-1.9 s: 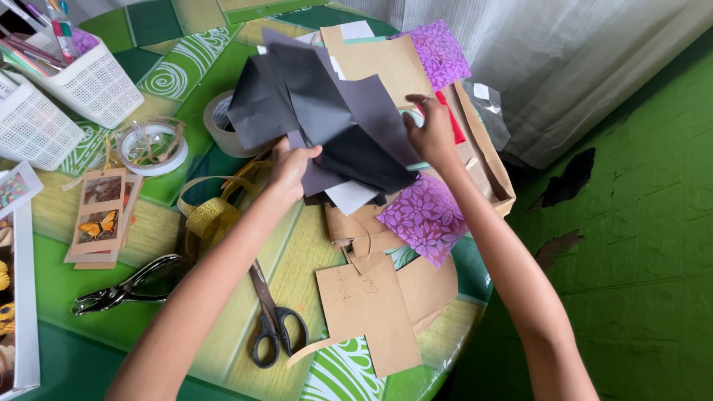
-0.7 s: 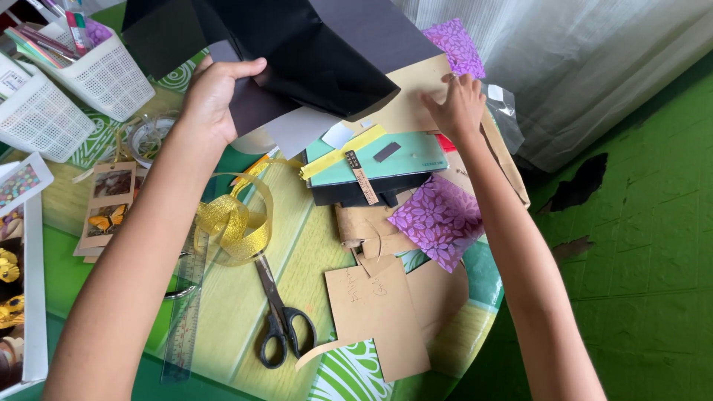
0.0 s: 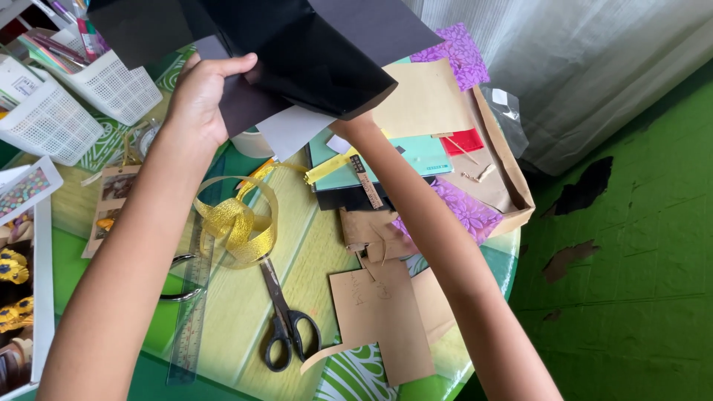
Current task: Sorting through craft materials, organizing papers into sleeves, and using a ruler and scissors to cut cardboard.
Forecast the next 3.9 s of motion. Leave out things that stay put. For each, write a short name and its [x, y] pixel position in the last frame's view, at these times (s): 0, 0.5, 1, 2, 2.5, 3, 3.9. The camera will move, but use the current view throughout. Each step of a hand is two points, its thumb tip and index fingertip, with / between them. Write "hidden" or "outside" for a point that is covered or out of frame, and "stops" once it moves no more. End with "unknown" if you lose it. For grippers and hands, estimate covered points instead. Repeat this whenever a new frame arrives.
bunch of black and dark grey paper sheets: [287, 53] [281, 54] [276, 58] [249, 59] [256, 63] [282, 61] [251, 54]
white L-shaped paper sheet: [292, 129] [283, 131] [278, 134] [256, 139] [266, 141] [284, 140] [261, 135]
large tan paper sheet: [418, 100] [418, 100] [418, 100] [418, 100] [418, 100] [418, 100] [433, 91]
mint green booklet: [401, 156] [401, 156] [401, 156] [401, 156] [401, 156] [397, 162] [411, 105]
printed brown paper strip: [365, 182] [365, 182] [365, 182] [365, 182] [377, 202] hidden hidden
yellow paper strip: [332, 165] [332, 165] [332, 165] [332, 165] [350, 166] [359, 165] [438, 91]
left hand: [257, 63]/[212, 61] [247, 61]/[204, 66] [241, 67]/[199, 71] [215, 70]/[178, 70] [230, 73]/[196, 72] [249, 71]/[212, 73] [225, 66]/[186, 70]
right hand: [352, 104]/[353, 98] [337, 142]/[336, 132] [289, 145]/[286, 129] [302, 236]/[302, 242] [369, 209]/[368, 179] [327, 201]/[328, 155] [433, 132]/[438, 162]

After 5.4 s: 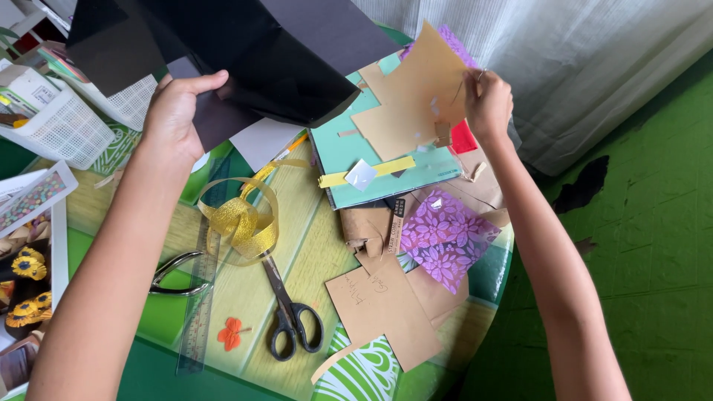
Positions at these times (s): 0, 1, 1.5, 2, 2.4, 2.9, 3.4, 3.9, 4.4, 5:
bunch of black and dark grey paper sheets: [251, 61] [327, 71] [355, 61] [335, 60] [267, 60] [232, 54] [257, 51] [373, 84] [360, 124] [353, 128]
white L-shaped paper sheet: [263, 141] hidden hidden hidden [314, 144] [296, 127] [306, 118] [360, 179] [350, 190] [337, 202]
large tan paper sheet: [414, 98] [468, 45] [383, 87] [311, 124] [260, 150] [262, 137] [265, 121] hidden hidden hidden
mint green booklet: [362, 145] [362, 145] [362, 145] [362, 145] [383, 126] [387, 109] [396, 103] [431, 171] [456, 167] [456, 167]
left hand: [230, 78]/[193, 80] [259, 43]/[252, 26] [292, 65]/[313, 51] [309, 73]/[310, 63] [239, 74]/[219, 85] [209, 46]/[190, 45] [221, 35]/[205, 32] [340, 89]/[324, 86] [338, 136]/[310, 126] [324, 133]/[288, 116]
right hand: [468, 73]/[477, 94] [462, 35]/[458, 31] [449, 31]/[468, 4] [348, 143]/[344, 99] [368, 209]/[363, 156] [407, 158]/[396, 136] [414, 146]/[430, 166] [387, 193]/[387, 182] [372, 206]/[374, 169] [374, 236]/[381, 157]

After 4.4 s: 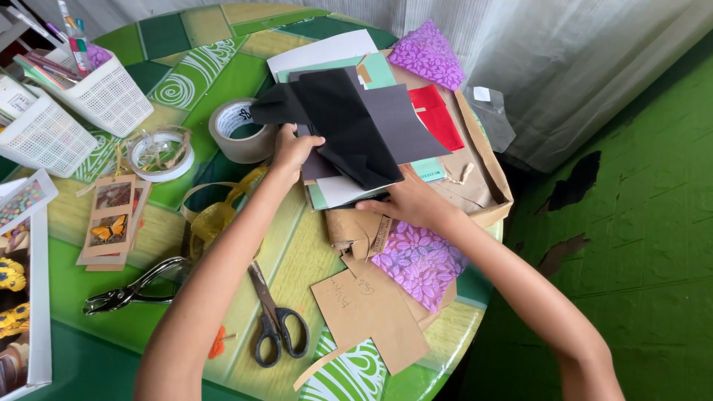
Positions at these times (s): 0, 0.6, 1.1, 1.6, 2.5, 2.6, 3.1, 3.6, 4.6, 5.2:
bunch of black and dark grey paper sheets: [349, 125] [342, 129] [346, 126] [351, 121] [399, 76] [403, 76] [408, 74] [403, 75] [400, 79] [412, 78]
white L-shaped paper sheet: [341, 190] [328, 203] [330, 199] [346, 194] [329, 128] [326, 125] [321, 123] [328, 124] [322, 118] [337, 142]
large tan paper sheet: hidden hidden [302, 185] [315, 185] [343, 186] stops
left hand: [327, 137]/[298, 127] [313, 135]/[277, 118] [302, 129]/[303, 130] [322, 183]/[301, 121] [317, 149]/[306, 146] [302, 142]/[299, 145] [290, 129]/[293, 127] [304, 140]/[295, 136] [292, 126]/[290, 127] [313, 171]/[306, 137]
right hand: [360, 206]/[361, 169] [361, 236]/[366, 157] [348, 220]/[347, 159] [361, 154]/[360, 135] [416, 130]/[410, 122] [418, 131]/[415, 117] [419, 133]/[417, 120] [415, 133]/[410, 126] [415, 134]/[411, 130] [424, 137]/[427, 120]

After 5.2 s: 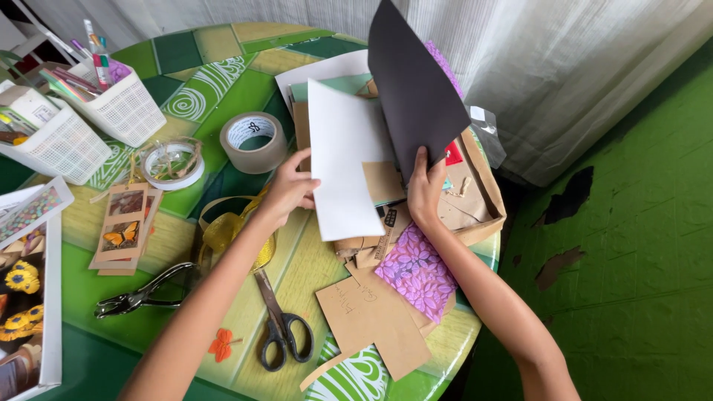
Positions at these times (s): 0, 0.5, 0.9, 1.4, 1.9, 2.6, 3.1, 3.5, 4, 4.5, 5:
bunch of black and dark grey paper sheets: [414, 95] [375, 104] [366, 132] [357, 141] stops
white L-shaped paper sheet: [343, 154] [263, 160] [268, 184] [251, 200] [220, 190] [186, 322] [306, 336] [324, 345] [324, 344] [146, 351] [177, 357]
brown cardboard piece with handwriting: [371, 317] [371, 317] [371, 317] [371, 317] [371, 317] [349, 316] [356, 276] [361, 246] [253, 361] [368, 294] [452, 314]
left hand: [320, 181]/[313, 149] [236, 243]/[212, 201] [238, 255]/[226, 214] [208, 263]/[202, 217] [186, 258]/[177, 219] outside/[154, 394] outside outside/[274, 397] outside/[273, 397] outside outside
right hand: [426, 151]/[428, 135] [395, 156]/[393, 155] [396, 154]/[389, 134] [406, 149]/[397, 136] [408, 137]/[398, 128] [398, 367]/[402, 340] [404, 360]/[404, 323] [410, 358]/[398, 333] [410, 359]/[395, 340] [412, 358]/[402, 336] [487, 336]/[483, 332]

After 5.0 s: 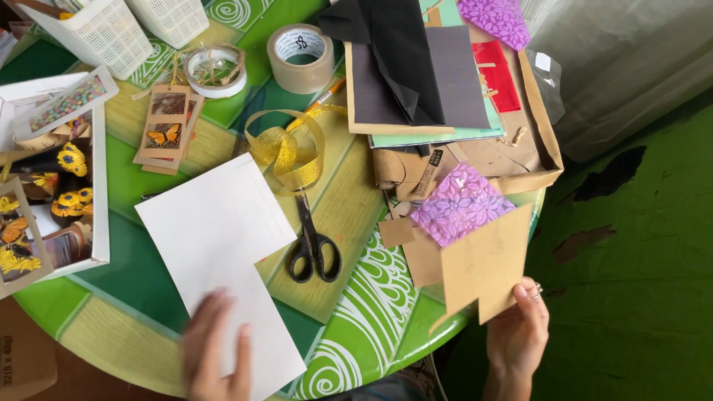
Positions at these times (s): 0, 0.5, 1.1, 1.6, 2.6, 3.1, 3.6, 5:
white L-shaped paper sheet: [221, 256] [192, 258] [191, 262] [191, 262] [191, 262] [191, 262] [191, 262] [200, 273]
brown cardboard piece with handwriting: [485, 264] [445, 328] [394, 367] [318, 332] [355, 315] [365, 300] [366, 289] [362, 288]
black-handled scissors: [310, 242] [310, 242] [310, 242] [315, 236] [347, 243] [398, 248] [446, 225] [493, 277]
left hand: [243, 326]/[228, 302] [261, 332]/[246, 295] [355, 375]/[367, 338] [267, 351]/[274, 330] [322, 344]/[321, 304] [332, 321]/[306, 255] [329, 313]/[308, 252] [214, 316]/[156, 258]
right hand: [519, 289]/[514, 285] [493, 286]/[486, 284] [381, 342]/[375, 333] [338, 287]/[321, 258] [378, 233]/[372, 231] [437, 265]/[409, 242] [449, 250]/[445, 222] [481, 313]/[479, 299]

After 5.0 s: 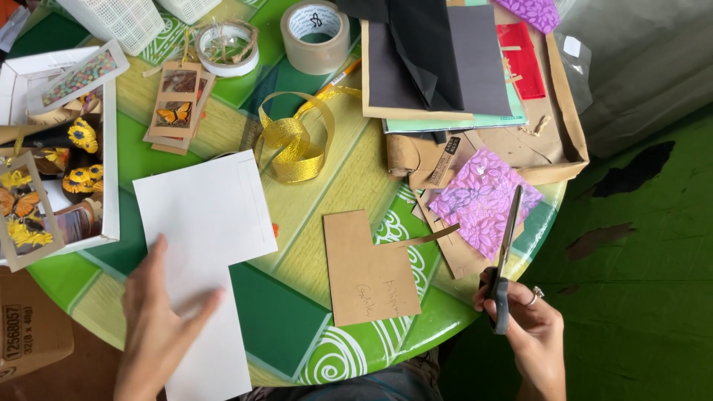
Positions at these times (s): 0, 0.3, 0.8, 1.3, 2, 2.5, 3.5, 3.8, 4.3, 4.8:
white L-shaped paper sheet: [204, 254] [212, 263] [115, 159] [420, 93] stops
black-handled scissors: [502, 271] [507, 274] [532, 267] [519, 218] [498, 214] [502, 216] [469, 221] [463, 225] stops
orange butterfly bookmark: [175, 98] [175, 98] [175, 98] [175, 98] [170, 88] [162, 83] hidden hidden hidden hidden
bookmark with brown pressed petals: hidden hidden hidden hidden hidden [195, 86] [86, 75] [319, 246] [357, 270] [361, 264]
left hand: [217, 297]/[160, 238] [241, 354]/[248, 320] [271, 211]/[271, 153] [431, 225]/[431, 160] [181, 110]/[156, 92] [155, 91]/[143, 88] [75, 156]/[81, 126] [307, 328]/[301, 261] [348, 337]/[336, 295] [343, 330]/[346, 306]
right hand: [489, 307]/[487, 293] [494, 312]/[493, 296] [512, 303]/[513, 286] [499, 250]/[508, 230] [497, 246]/[501, 230] [497, 248]/[504, 227] [482, 250]/[488, 221] [476, 251]/[479, 231] [372, 330]/[362, 297] [374, 323]/[365, 294]

